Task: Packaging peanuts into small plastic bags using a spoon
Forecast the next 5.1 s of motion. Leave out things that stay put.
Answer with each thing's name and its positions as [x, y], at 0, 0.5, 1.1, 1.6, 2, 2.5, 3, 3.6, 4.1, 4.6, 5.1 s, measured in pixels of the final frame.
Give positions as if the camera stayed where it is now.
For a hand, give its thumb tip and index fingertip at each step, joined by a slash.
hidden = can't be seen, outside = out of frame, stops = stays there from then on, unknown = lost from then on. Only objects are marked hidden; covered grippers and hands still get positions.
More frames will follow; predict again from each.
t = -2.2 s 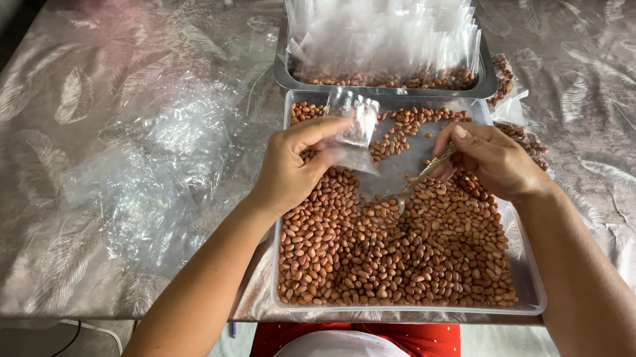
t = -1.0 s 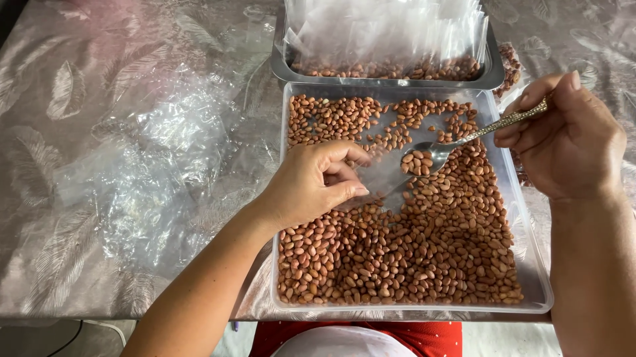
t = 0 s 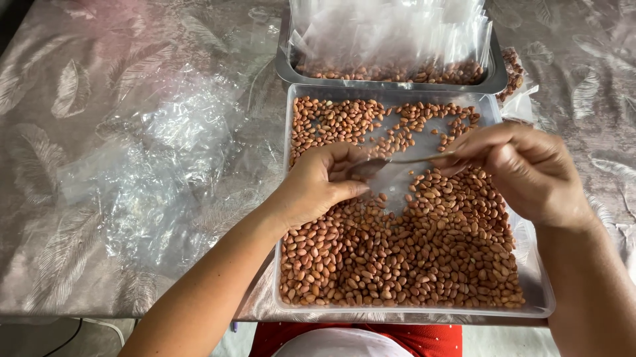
metal spoon with gold handle: [412, 161] [478, 115] [437, 166] [434, 170] [432, 168] [422, 170] [443, 152] [427, 189] [443, 170] [486, 140] [489, 139]
small clear plastic bag: [370, 178] [364, 163] [403, 75] [406, 63] hidden hidden hidden hidden hidden hidden hidden
small clear plastic bag: hidden hidden hidden hidden hidden hidden [277, 130] [365, 182] [352, 197] [376, 175] [384, 175]
left hand: [366, 191]/[373, 170] [351, 176]/[351, 177] [391, 85]/[391, 83] [393, 69]/[403, 78] [409, 83]/[409, 41] [239, 128]/[213, 118] [279, 105]/[285, 96] [339, 160]/[343, 134] [304, 192]/[358, 193] [355, 171]/[365, 159] [355, 176]/[361, 160]
right hand: [491, 156]/[468, 155] [596, 89]/[560, 103] [497, 131]/[464, 144] [482, 139]/[457, 152] [477, 142]/[455, 149] [467, 140]/[446, 146] [500, 111]/[475, 126] [469, 147]/[447, 165] [500, 114]/[481, 132] [576, 92]/[548, 111] [596, 90]/[558, 110]

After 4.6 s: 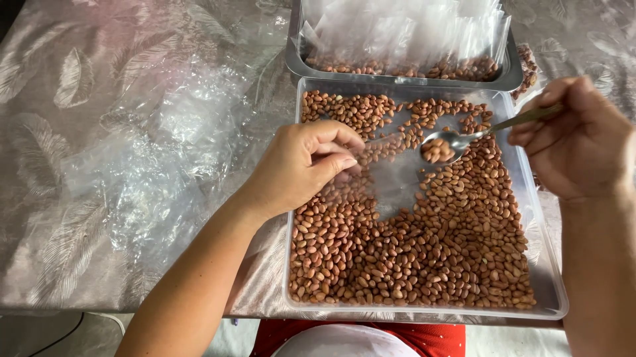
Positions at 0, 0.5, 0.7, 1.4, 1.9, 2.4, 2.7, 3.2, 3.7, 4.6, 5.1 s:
metal spoon with gold handle: [487, 132] [490, 131] [488, 132] [454, 141] [478, 113] [416, 173] [445, 151] [464, 115] [505, 88] [431, 156] [435, 156]
small clear plastic bag: [373, 167] [381, 166] [382, 168] [386, 166] [366, 134] [367, 139] [368, 138] [369, 152] [369, 166] [439, 73] [437, 60]
left hand: [351, 162]/[362, 149] [351, 167]/[358, 151] [353, 169]/[361, 153] [362, 198]/[379, 147] [340, 165]/[353, 139] [345, 171]/[360, 142] [343, 170]/[358, 142] [348, 182]/[367, 152] [365, 188]/[360, 173] [422, 77]/[425, 81] [418, 69]/[429, 65]
right hand: [582, 83]/[552, 102] [603, 81]/[563, 102] [606, 82]/[564, 101] [563, 104]/[532, 116] [582, 72]/[552, 89] [462, 138]/[444, 153] [515, 102]/[491, 116] [575, 84]/[545, 96] [627, 86]/[587, 84] [479, 131]/[464, 135] [477, 137]/[462, 140]

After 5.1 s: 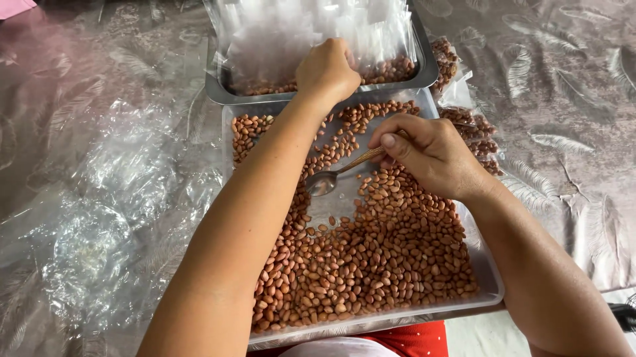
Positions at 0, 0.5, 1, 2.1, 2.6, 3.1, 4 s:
metal spoon with gold handle: [353, 165] [346, 170] [344, 185] [365, 142] [347, 173] [388, 128] [407, 144]
small clear plastic bag: hidden hidden hidden [275, 180] [286, 192] [286, 202] [289, 212]
left hand: [340, 78]/[350, 73] [349, 91]/[336, 46] [144, 245]/[143, 214] [279, 161]/[261, 140] [274, 178]/[273, 146] [289, 187]/[286, 189] [296, 205]/[297, 192]
right hand: [387, 141]/[375, 146] [386, 142]/[373, 146] [383, 176]/[359, 169] [423, 102]/[398, 115] [390, 148]/[362, 156] [468, 74]/[435, 88] [495, 82]/[453, 108]

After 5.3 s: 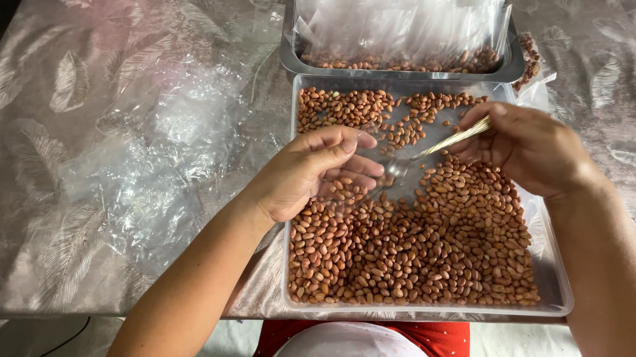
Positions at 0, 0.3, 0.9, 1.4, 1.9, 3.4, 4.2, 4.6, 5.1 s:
metal spoon with gold handle: [433, 150] [479, 113] [429, 150] [467, 112] [438, 152] [427, 161] [435, 189] [468, 143] [379, 138]
small clear plastic bag: [356, 178] [352, 178] [362, 182] [359, 178] [361, 157] [392, 42] hidden hidden hidden
left hand: [349, 145]/[374, 142] [350, 145]/[371, 147] [372, 175]/[386, 148] [365, 184]/[371, 162] [357, 163]/[356, 167] [382, 63]/[381, 29] [202, 234]/[206, 184] [194, 237]/[195, 227] [199, 232]/[201, 221]
right hand: [501, 106]/[465, 124] [588, 68]/[541, 86] [533, 158]/[496, 149] [546, 100]/[524, 100] [481, 140]/[468, 130] [458, 158]/[447, 145] [484, 154]/[452, 161] [487, 152]/[496, 146] [403, 143]/[388, 140]

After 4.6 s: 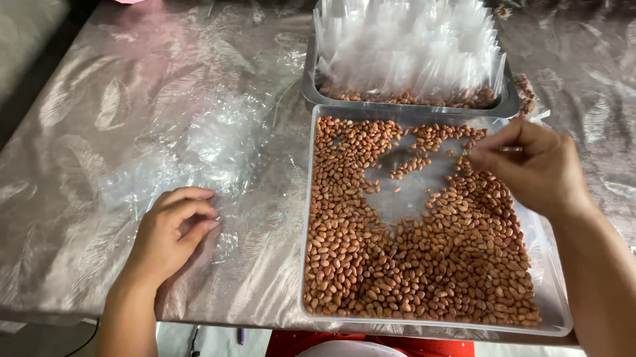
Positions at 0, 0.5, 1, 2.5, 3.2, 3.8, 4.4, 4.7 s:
metal spoon with gold handle: [459, 152] [379, 148] [445, 215] [477, 172] [470, 164] [490, 156] [480, 146] [475, 155]
small clear plastic bag: [217, 238] [217, 238] [217, 238] [402, 178] [400, 195] [399, 196] stops
left hand: [213, 226]/[215, 217] [218, 221]/[221, 211] [209, 256]/[231, 226] [388, 167]/[399, 139] [403, 201]/[410, 168] [404, 199]/[410, 170] [395, 204]/[407, 169] [395, 204]/[408, 170]
right hand: [475, 159]/[483, 154] [402, 152]/[389, 150] [492, 215]/[474, 214] [504, 138]/[488, 147] [511, 133]/[494, 145] [550, 123]/[531, 132] [527, 124]/[510, 133] [522, 125]/[503, 139]

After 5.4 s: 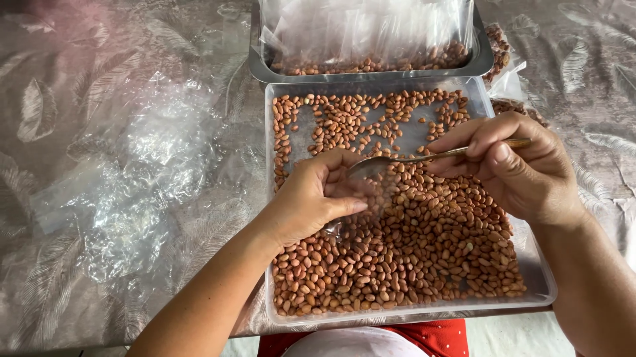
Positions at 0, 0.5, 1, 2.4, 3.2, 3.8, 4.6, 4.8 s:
metal spoon with gold handle: [427, 158] [421, 168] [408, 204] [347, 235] [347, 235] [347, 235] [425, 250] [460, 254]
small clear plastic bag: [358, 203] [345, 176] [394, 194] [438, 58] [435, 57] hidden hidden hidden
left hand: [364, 209]/[369, 173] [348, 175]/[351, 143] [381, 203]/[393, 199] [378, 210]/[375, 192] [369, 200]/[369, 202] [316, 163]/[326, 166] [207, 255]/[175, 222] [180, 233]/[162, 227]
right hand: [497, 152]/[481, 153] [475, 119]/[458, 132] [421, 219]/[404, 176] [438, 80]/[438, 76] [428, 89]/[443, 46] [425, 222]/[416, 207] [441, 184]/[440, 177] [468, 170]/[459, 135]

